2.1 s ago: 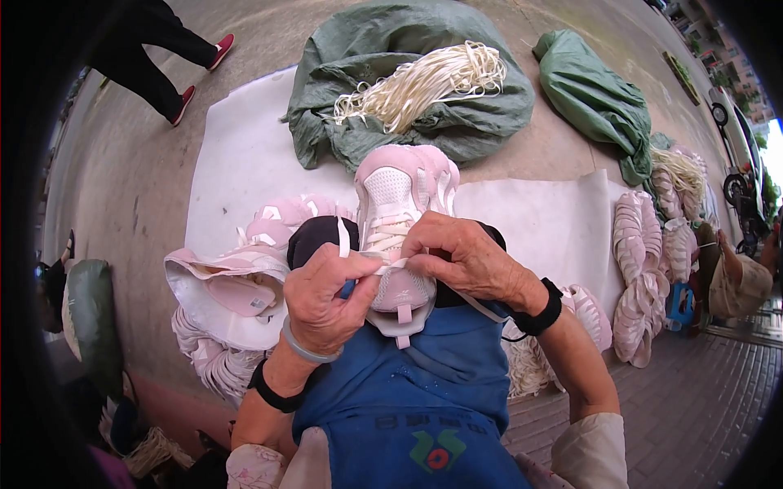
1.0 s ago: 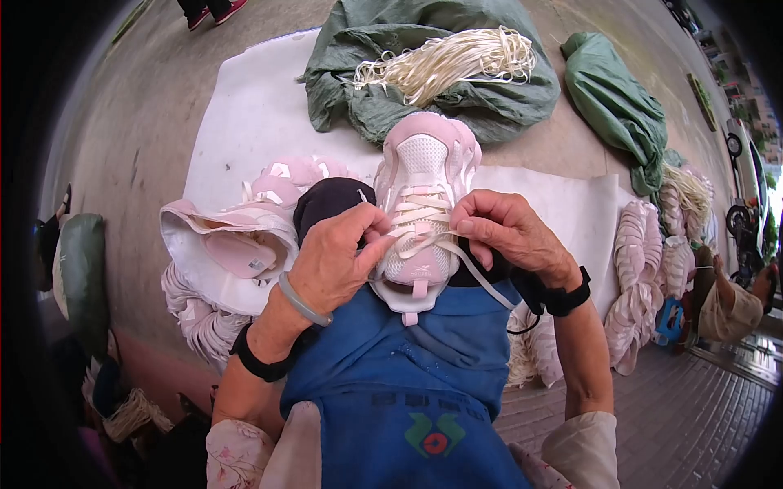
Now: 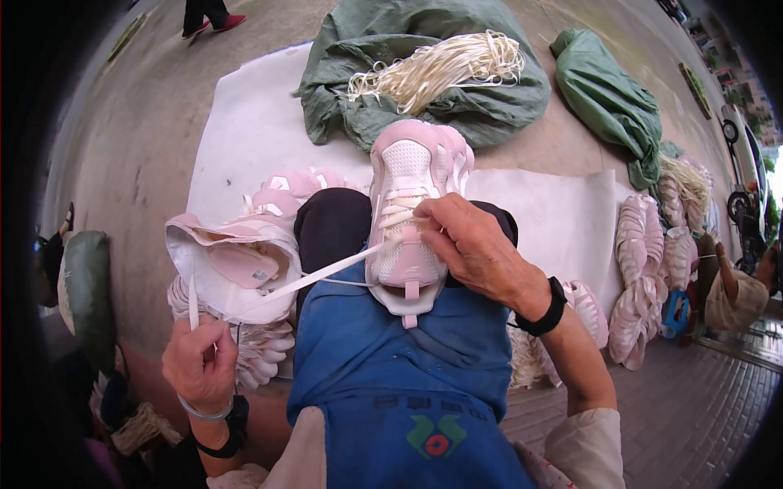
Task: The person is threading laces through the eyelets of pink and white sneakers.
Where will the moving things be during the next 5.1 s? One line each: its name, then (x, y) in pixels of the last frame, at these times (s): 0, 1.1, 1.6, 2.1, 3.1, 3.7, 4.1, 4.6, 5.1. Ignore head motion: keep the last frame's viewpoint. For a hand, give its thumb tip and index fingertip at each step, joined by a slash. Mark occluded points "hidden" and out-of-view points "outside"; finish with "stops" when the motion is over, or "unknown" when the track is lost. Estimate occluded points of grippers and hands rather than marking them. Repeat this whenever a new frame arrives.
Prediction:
white shoelace: (399, 222) (405, 216) (405, 213) (415, 203) (404, 218) stops
left hand: (216, 324)/(213, 325) (384, 241)/(376, 233) (389, 241)/(384, 231) (415, 233)/(414, 225) (318, 260)/(324, 253) (331, 253)/(338, 230) (345, 279)/(349, 280) (344, 278)/(349, 286) (359, 264)/(362, 266)
right hand: (429, 235)/(426, 219) (435, 246)/(433, 235) (433, 237)/(435, 231) (438, 230)/(434, 222) (424, 247)/(428, 241) (455, 267)/(453, 241) (481, 262)/(492, 279) (572, 209)/(572, 257) (567, 223)/(567, 256)

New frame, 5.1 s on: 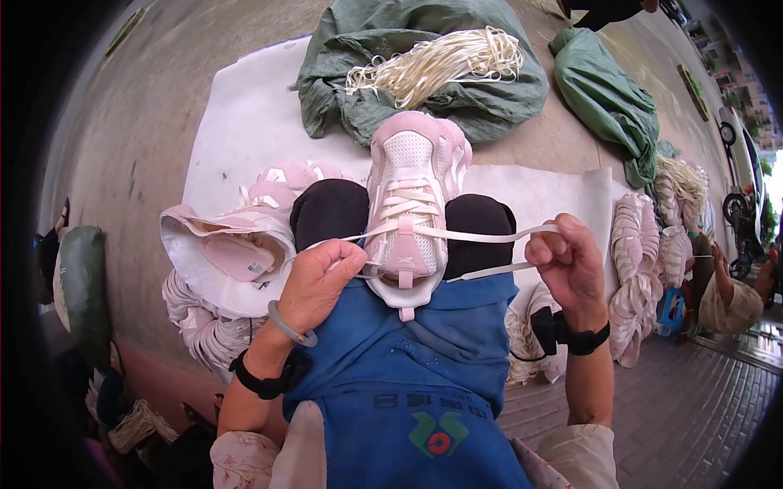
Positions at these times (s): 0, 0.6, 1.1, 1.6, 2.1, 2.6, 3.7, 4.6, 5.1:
left hand: (360, 255)/(362, 257) (358, 223)/(363, 224) (365, 221)/(365, 225) (368, 224)/(369, 230) (364, 223)/(360, 226) (370, 236)/(366, 226) (378, 240)/(384, 229) (437, 467)/(434, 460) (383, 277)/(402, 283)
right hand: (568, 217)/(567, 249) (469, 283)/(466, 274) (462, 247)/(463, 240) (457, 234)/(460, 231) (458, 231)/(462, 229) (450, 238)/(463, 229) (434, 250)/(433, 229) (434, 398)/(422, 390) (464, 394)/(461, 391)

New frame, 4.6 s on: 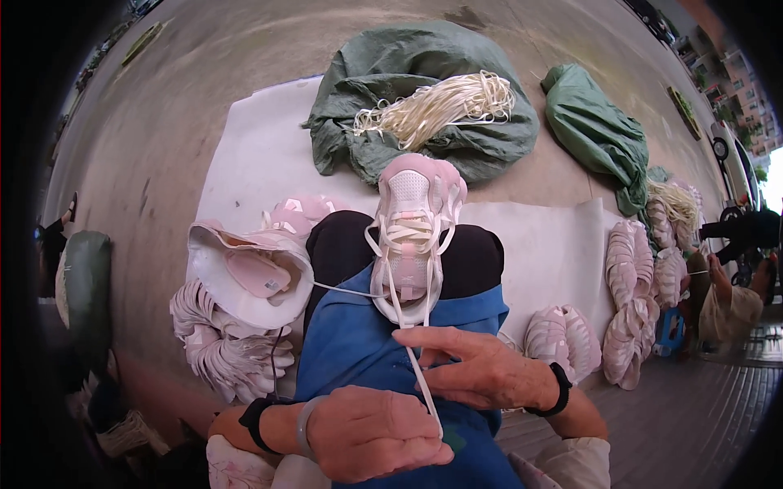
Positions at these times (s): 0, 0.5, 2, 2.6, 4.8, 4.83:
left hand: (437, 451)/(434, 438) (389, 295)/(406, 302) (401, 287)/(441, 318) (404, 309)/(421, 334) (371, 431)/(360, 440) (378, 433)/(367, 440)
right hand: (434, 394)/(423, 384) (461, 386)/(458, 386) (367, 484)/(361, 470) (441, 260)/(445, 250) (458, 260)/(457, 273) (449, 272)/(450, 286)

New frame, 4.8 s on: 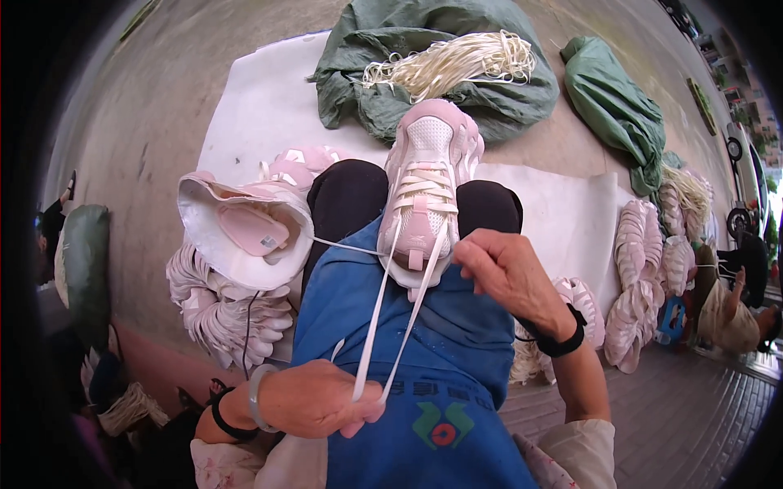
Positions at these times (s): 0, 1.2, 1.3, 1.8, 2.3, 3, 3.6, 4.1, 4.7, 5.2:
left hand: (378, 412)/(365, 419) (390, 210)/(388, 203) (389, 210)/(386, 205) (383, 213)/(382, 197) (388, 197)/(380, 202) (372, 215)/(360, 203) (360, 201)/(361, 211) (377, 250)/(385, 264) (422, 315)/(430, 304) (412, 280)/(413, 285)
right hand: (464, 231)/(463, 246) (460, 215)/(459, 209) (461, 216)/(459, 212) (480, 198)/(483, 198) (456, 206)/(460, 208) (451, 266)/(460, 265) (405, 296)/(414, 314) (362, 335)/(378, 330) (436, 265)/(436, 269) (483, 248)/(473, 255)

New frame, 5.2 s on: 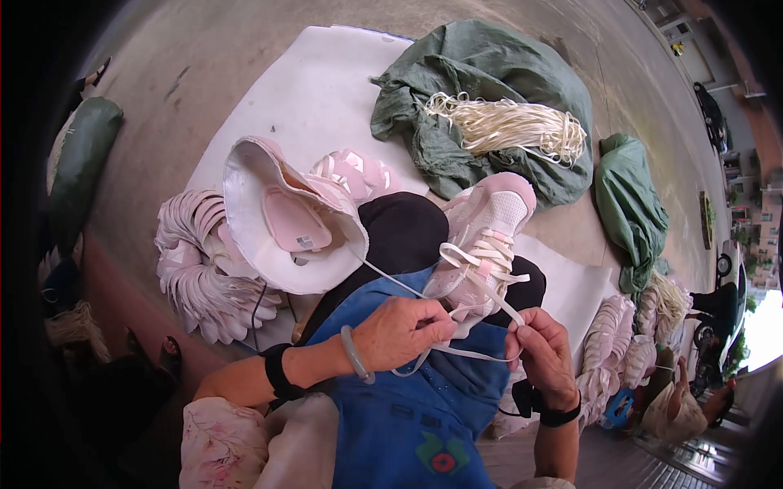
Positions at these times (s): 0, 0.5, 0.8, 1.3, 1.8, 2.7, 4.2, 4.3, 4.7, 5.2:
white shoelace: (485, 259) (484, 263) (486, 262) (481, 255) (483, 263) (480, 257) (470, 261) (469, 260) (474, 261) (466, 262)
left hand: (453, 333)/(447, 334) (383, 283)/(371, 286) (352, 290)/(339, 301) (369, 303)/(344, 307) (414, 301)/(420, 288) (420, 270)/(424, 266) (405, 267)/(400, 265) (403, 268)/(399, 265) (403, 270)/(394, 267) (397, 270)/(390, 267)
right hand: (521, 323)/(508, 326) (537, 317)/(528, 329) (541, 316)/(535, 328) (513, 343)/(515, 331) (482, 356)/(483, 345) (512, 303)/(512, 301) (506, 310)/(513, 305) (503, 312)/(511, 306) (513, 316)/(523, 304) (498, 337)/(502, 324)

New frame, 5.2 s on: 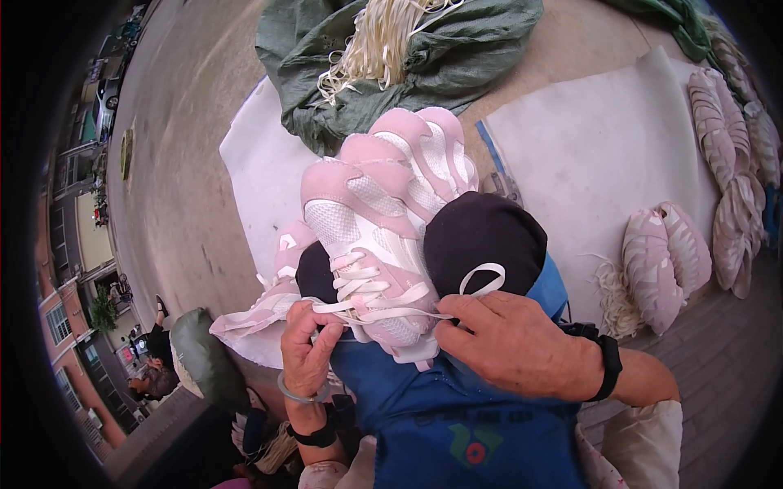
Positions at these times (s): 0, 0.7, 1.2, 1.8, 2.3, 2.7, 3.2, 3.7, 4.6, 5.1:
white shoelace: (365, 292) (367, 287) (374, 283) (374, 279) (371, 282) (376, 272) (369, 278) (372, 278) (376, 277) (367, 283)
left hand: (340, 328)/(338, 326) (343, 327)/(340, 324) (349, 325)/(345, 322) (356, 317)/(351, 315) (366, 331)/(342, 317) (359, 323)/(347, 307) (364, 330)/(356, 322) (417, 335)/(414, 329) (413, 306)/(413, 302) (367, 310)/(377, 317)
right hand: (461, 348)/(456, 331) (458, 322)/(449, 314) (462, 319)/(453, 310) (447, 312)/(453, 308) (441, 317)/(450, 293) (438, 311)/(433, 280) (454, 294)/(444, 291) (445, 299)/(441, 300) (439, 307)/(427, 290) (425, 291)/(425, 280)

